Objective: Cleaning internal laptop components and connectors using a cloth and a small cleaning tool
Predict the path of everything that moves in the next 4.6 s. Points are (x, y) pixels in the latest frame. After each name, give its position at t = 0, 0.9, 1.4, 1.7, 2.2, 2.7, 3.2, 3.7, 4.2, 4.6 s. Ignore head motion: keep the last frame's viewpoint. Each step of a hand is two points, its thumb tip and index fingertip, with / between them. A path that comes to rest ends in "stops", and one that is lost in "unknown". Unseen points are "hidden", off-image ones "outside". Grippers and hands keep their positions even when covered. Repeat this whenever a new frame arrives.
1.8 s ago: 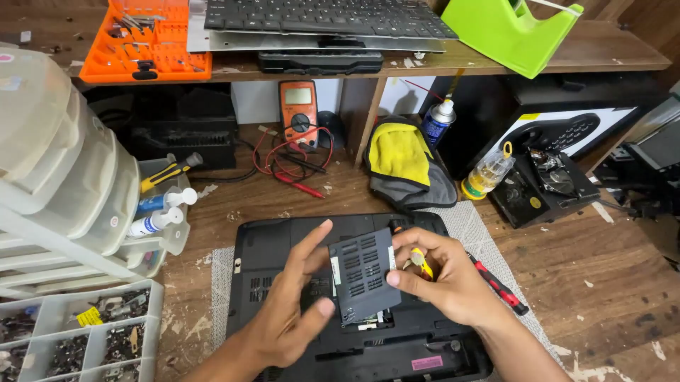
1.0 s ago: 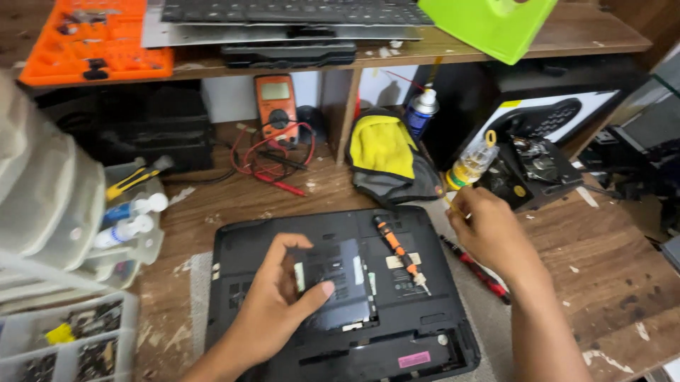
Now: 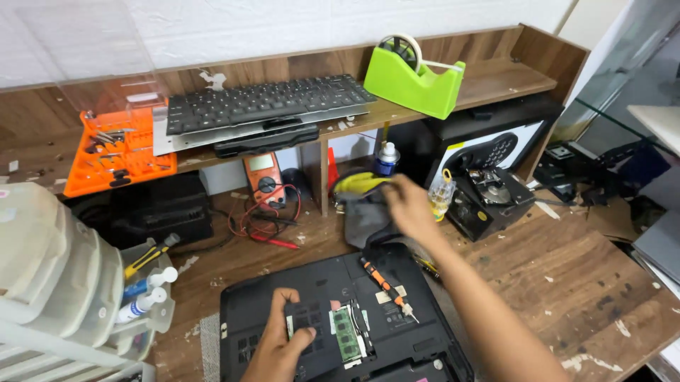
black vented laptop cover panel: (309, 334) (314, 334) (313, 317) (319, 326) (323, 330) (321, 330) (323, 332) (318, 326) (317, 325) (307, 336)
gray and yellow microfiber cloth: (369, 208) (372, 209) (455, 217) (400, 286) (395, 276) (382, 280) (383, 274) (383, 286) (379, 288) (361, 284)
left hand: (309, 323)/(299, 310) (314, 320)/(301, 306) (316, 319)/(307, 309) (316, 315)/(316, 301) (327, 321)/(329, 317) (339, 334)/(321, 320) (338, 331)/(320, 320) (331, 320)/(314, 310) (330, 323)/(314, 310) (319, 324)/(313, 296)
right hand: (387, 188)/(383, 187) (375, 208)/(380, 203) (502, 165)/(519, 176) (384, 262)/(406, 267) (363, 304)/(359, 285) (351, 321)/(360, 312) (347, 327)/(362, 321) (343, 322)/(354, 320) (341, 337)/(351, 331) (361, 326)/(354, 307)

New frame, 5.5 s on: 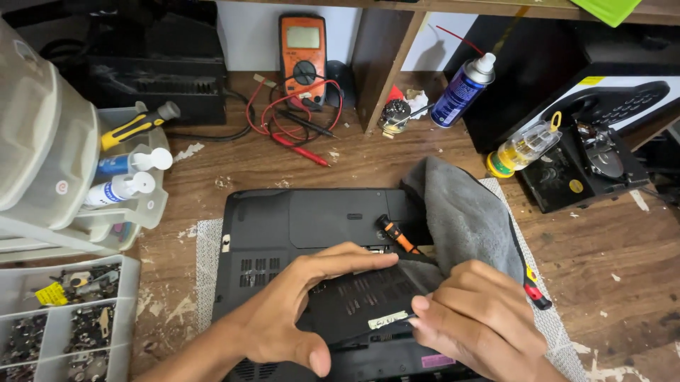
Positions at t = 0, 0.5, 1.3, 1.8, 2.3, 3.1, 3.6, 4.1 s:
black vented laptop cover panel: (359, 301) (361, 278) (349, 274) (351, 274) (346, 270) (340, 255) stops
gray and yellow microfiber cloth: (459, 228) (461, 236) (458, 250) (458, 245) (459, 243) (456, 247) stops
left hand: (317, 362)/(399, 261) (377, 329)/(373, 216) (363, 272)/(344, 238) (363, 276)/(347, 246) (357, 266)/(341, 237) (353, 257)/(333, 227) (350, 259)/(330, 226) (348, 256)/(328, 224)
right hand: (407, 318)/(417, 302) (389, 302)/(401, 244) (404, 261)/(410, 254) (380, 284)/(400, 281) (379, 300)/(403, 292) (388, 274)/(405, 284) (381, 292)/(390, 276) (389, 287)/(403, 281)

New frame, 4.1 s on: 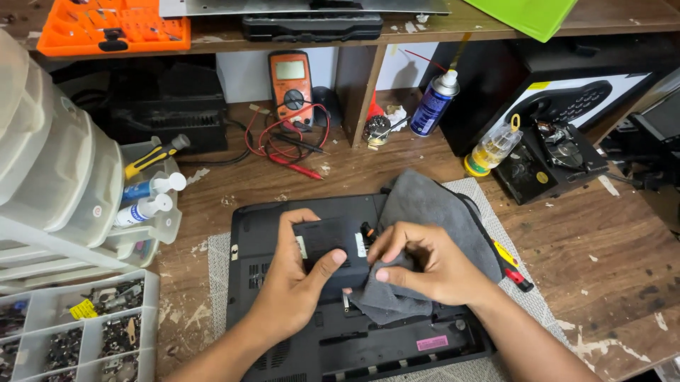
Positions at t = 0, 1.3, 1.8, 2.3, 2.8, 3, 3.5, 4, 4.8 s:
black vented laptop cover panel: (331, 253) (330, 248) (334, 253) (335, 254) (346, 269) (342, 265) (346, 275) (344, 267) (354, 289)
gray and yellow microfiber cloth: (427, 233) (425, 236) (423, 234) (424, 234) (420, 247) (420, 245) (418, 256) (419, 262) (422, 267)
left hand: (340, 251)/(321, 227) (338, 245)/(319, 224) (342, 251)/(327, 227) (344, 253)/(330, 231) (354, 270)/(345, 240) (347, 261)/(338, 233) (357, 273)/(347, 246) (356, 269)/(343, 236) (373, 298)/(368, 286)
right hand: (377, 275)/(388, 269) (370, 272)/(372, 259) (371, 280)/(386, 270) (368, 275)/(385, 271) (380, 266)/(393, 261) (377, 275)/(388, 268) (385, 258)/(401, 254) (380, 286)/(395, 278) (400, 297)/(396, 288)

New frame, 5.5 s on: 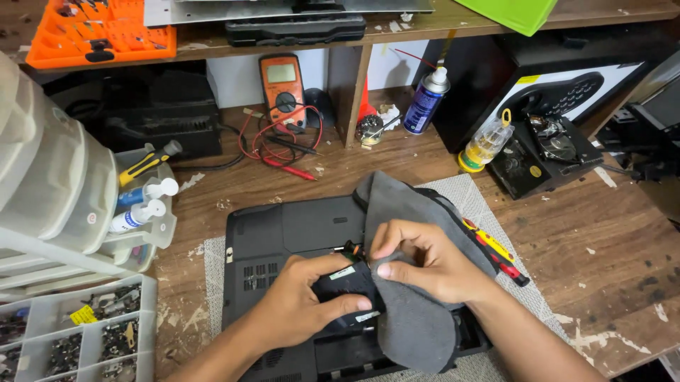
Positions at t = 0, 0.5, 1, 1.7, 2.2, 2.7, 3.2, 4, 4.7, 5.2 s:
black vented laptop cover panel: (348, 296) (349, 302) (351, 314) (351, 306) (342, 266) (342, 269) (337, 271) (342, 276) stops
gray and yellow microfiber cloth: (414, 267) (412, 269) (406, 271) (406, 272) (405, 266) (406, 267) (407, 268) (407, 268) (401, 271) (402, 269)
left hand: (370, 300)/(360, 288) (371, 311)/(362, 295) (370, 327)/(361, 316) (370, 316)/(362, 305) (353, 271)/(328, 235) (351, 267)/(325, 242) (354, 277)/(335, 220) (359, 287)/(346, 258) (354, 277)/(340, 229) (356, 277)/(358, 229)
right hand: (379, 269)/(382, 263) (377, 280)/(382, 272) (379, 299)/(372, 281) (386, 295)/(364, 268) (381, 268)/(382, 257) (383, 280)/(380, 264) (381, 300)/(381, 279) (375, 302)/(367, 258) (378, 285)/(373, 252) (373, 293)/(383, 268)

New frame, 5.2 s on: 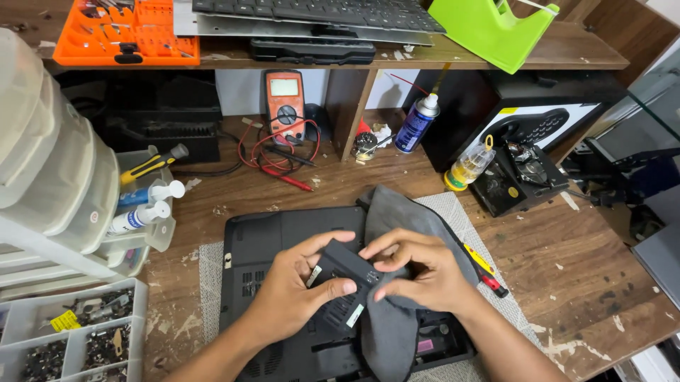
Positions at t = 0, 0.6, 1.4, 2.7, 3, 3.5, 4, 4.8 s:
black vented laptop cover panel: (341, 284) (346, 297) (330, 300) (343, 294) (343, 299) (336, 297) (332, 288) (347, 287)
gray and yellow microfiber cloth: (402, 276) (405, 282) (419, 285) (409, 278) (405, 277) stops
left hand: (358, 282)/(358, 237) (361, 300)/(325, 269) (353, 306)/(341, 281) (366, 306)/(342, 292) (357, 298)/(334, 302) (347, 286)/(324, 300) (347, 286)/(321, 295) (349, 288)/(329, 305)
right hand: (374, 299)/(384, 274) (391, 306)/(359, 250) (375, 290)/(359, 279) (397, 300)/(402, 281) (370, 291)/(366, 287) (370, 277)/(359, 272) (387, 273)/(392, 258) (369, 273)/(379, 265)

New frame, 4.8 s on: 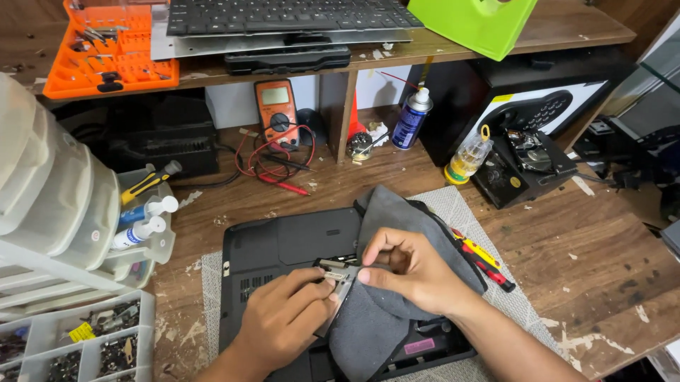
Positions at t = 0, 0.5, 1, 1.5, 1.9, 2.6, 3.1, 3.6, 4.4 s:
black vented laptop cover panel: (335, 292) (332, 290) (332, 286) (332, 284) (333, 282) (333, 278) (311, 270) (316, 274) (322, 276)
left hand: (336, 293)/(318, 311) (334, 290)/(316, 310) (329, 283)/(322, 300) (332, 281)/(320, 299) (325, 282)/(339, 275) (322, 287)/(340, 274) (317, 262)/(313, 234) (326, 268)/(298, 226) (319, 263)/(312, 214)
right hand: (360, 277)/(369, 268) (358, 277)/(367, 272) (355, 275)/(365, 271) (356, 268)/(365, 268) (360, 274)/(368, 271) (354, 301)/(366, 293) (383, 249)/(399, 237) (363, 278)/(364, 262) (367, 263)/(373, 257)

